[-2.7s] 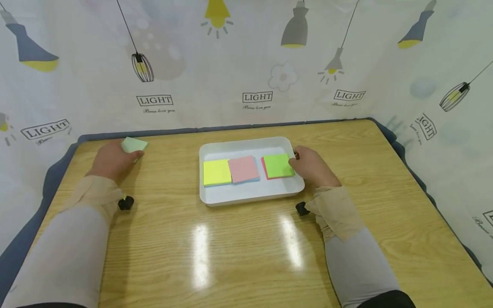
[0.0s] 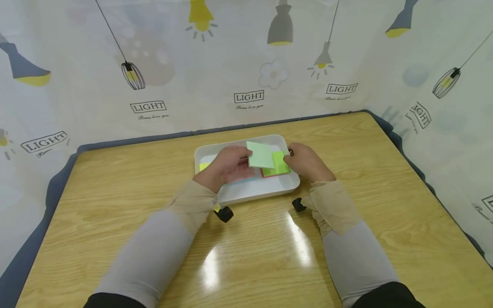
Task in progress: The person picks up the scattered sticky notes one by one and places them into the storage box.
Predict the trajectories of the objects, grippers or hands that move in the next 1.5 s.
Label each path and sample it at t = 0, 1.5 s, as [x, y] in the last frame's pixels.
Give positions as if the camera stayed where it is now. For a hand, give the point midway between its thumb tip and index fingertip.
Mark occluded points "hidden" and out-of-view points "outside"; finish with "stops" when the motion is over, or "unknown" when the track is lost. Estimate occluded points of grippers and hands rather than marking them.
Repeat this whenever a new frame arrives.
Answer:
pale green sticky note pad: [260, 155] [275, 162]
left hand: [253, 152] [268, 161]

